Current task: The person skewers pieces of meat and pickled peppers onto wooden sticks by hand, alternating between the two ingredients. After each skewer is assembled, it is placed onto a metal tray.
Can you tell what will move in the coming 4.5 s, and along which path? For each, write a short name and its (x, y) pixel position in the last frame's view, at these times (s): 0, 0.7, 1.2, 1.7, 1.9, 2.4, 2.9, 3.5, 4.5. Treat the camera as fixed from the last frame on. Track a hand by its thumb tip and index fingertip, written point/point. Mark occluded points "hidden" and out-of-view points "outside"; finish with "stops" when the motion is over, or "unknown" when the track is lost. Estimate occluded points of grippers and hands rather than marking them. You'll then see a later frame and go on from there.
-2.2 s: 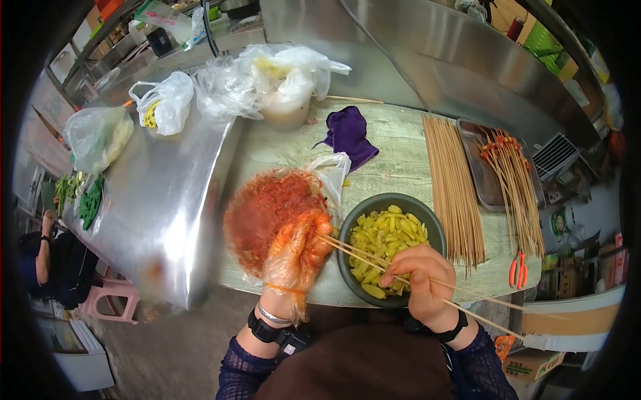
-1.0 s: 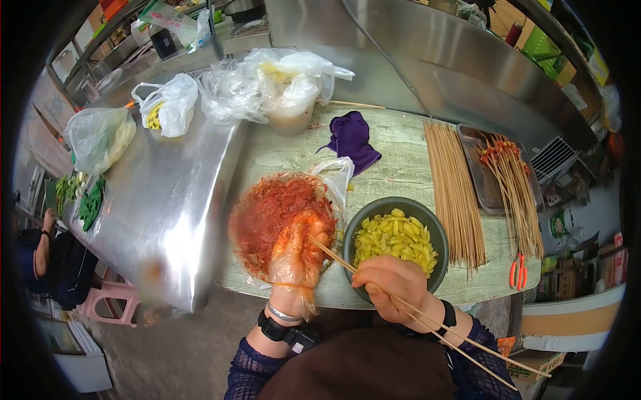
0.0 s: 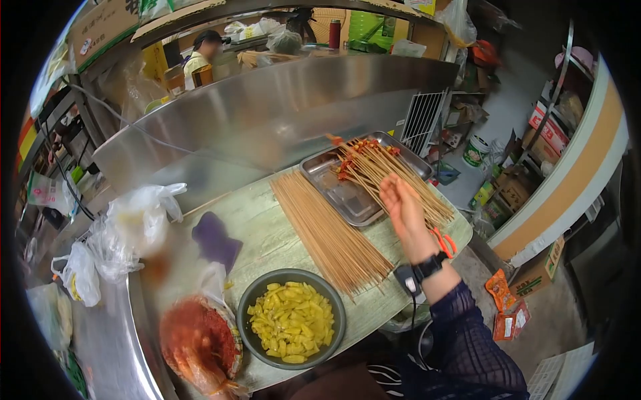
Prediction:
pair of wooden skewers: hidden hidden hidden (363, 199) (368, 211) (356, 253) (352, 271) (338, 284) (346, 283)
left hand: (185, 347)/(173, 335) (186, 346)/(180, 332) (189, 345)/(184, 334) (173, 349)/(168, 339) (166, 348)/(164, 340) (217, 344)/(212, 341) (213, 342)/(210, 339) (195, 346)/(190, 338) (201, 344)/(201, 347)
right hand: (400, 180)/(391, 176) (337, 228)/(337, 223) (336, 224)/(339, 223) (359, 204)/(357, 208) (369, 210)/(362, 213) (347, 256)/(344, 254) (351, 263)/(345, 260) (339, 271)/(334, 274) (345, 275)/(338, 273)

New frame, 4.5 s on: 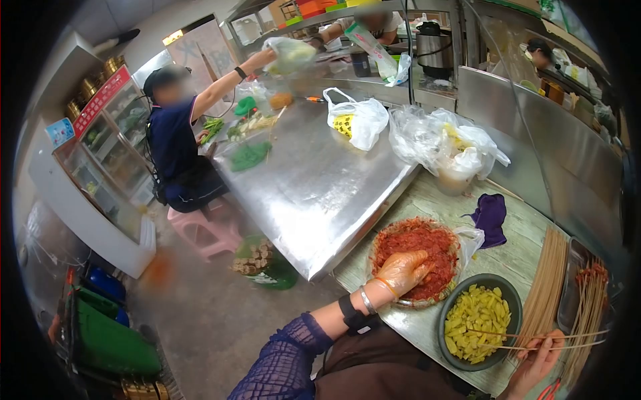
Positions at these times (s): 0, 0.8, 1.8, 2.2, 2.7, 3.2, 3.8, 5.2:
pair of wooden skewers: (546, 342) (531, 356) (559, 353) (557, 333) (498, 365) (534, 307) (536, 298) (473, 356)
piece of red marinated meat: hidden (430, 267) (437, 275) (453, 283) (458, 290) (452, 290) (451, 292) (440, 270)
yellow-green pickled pepper piece: hidden hidden hidden (498, 289) (469, 283) hidden hidden hidden
left hand: (430, 266)/(425, 267) (427, 249)/(433, 249) (440, 270)/(441, 266) (449, 266)/(458, 270) (457, 280)/(462, 277) (452, 297)/(460, 290) (450, 290)/(459, 285) (435, 264)/(443, 258)
right hand: (552, 337)/(550, 331) (502, 333)/(496, 336) (535, 308)/(526, 311) (560, 317)/(544, 317) (483, 342)/(486, 334) (544, 294)/(529, 298) (535, 283)/(520, 290) (455, 324)/(462, 314)

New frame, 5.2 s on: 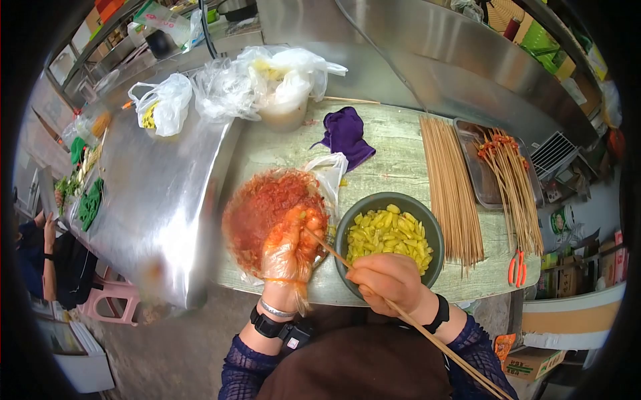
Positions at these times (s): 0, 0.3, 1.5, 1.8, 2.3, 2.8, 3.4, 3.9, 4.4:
pair of wooden skewers: (401, 312) (408, 327) (436, 267) (524, 186) hidden hidden hidden hidden hidden
pair of wooden skewers: hidden hidden hidden hidden hidden hidden (542, 194) (509, 244) (501, 250)
piece of red marinated meat: (303, 225) (304, 230) (340, 230) (503, 122) hidden hidden hidden hidden hidden
left hand: (294, 222)/(300, 210) (287, 219)/(291, 205) (256, 208)/(263, 188) (282, 214)/(271, 198) (283, 220)/(279, 205) (286, 220)/(285, 206) (251, 213)/(248, 202) (288, 226)/(277, 222) (268, 233)/(269, 223)
right hand: (354, 286)/(353, 275) (337, 270)/(335, 260) (412, 261)/(404, 257) (533, 193)/(527, 181) (498, 172)/(492, 170) (463, 192)/(466, 196) (531, 193)/(524, 191) (502, 228)/(485, 230) (497, 236)/(481, 239)

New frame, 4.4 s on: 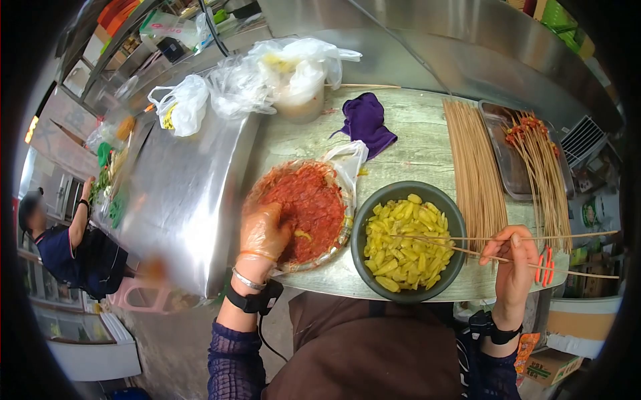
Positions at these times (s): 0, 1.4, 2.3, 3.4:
pair of wooden skewers: (523, 250) (529, 257) (542, 228) (464, 248)
piece of red marinated meat: hidden (292, 208) (317, 226) (338, 230)
left hand: (285, 225)/(286, 215) (298, 215)/(300, 201) (313, 218)/(313, 206) (336, 234)/(341, 216)
right hand: (519, 234)/(501, 236) (527, 236)/(506, 241) (477, 205)/(464, 217) (483, 217)/(456, 229)

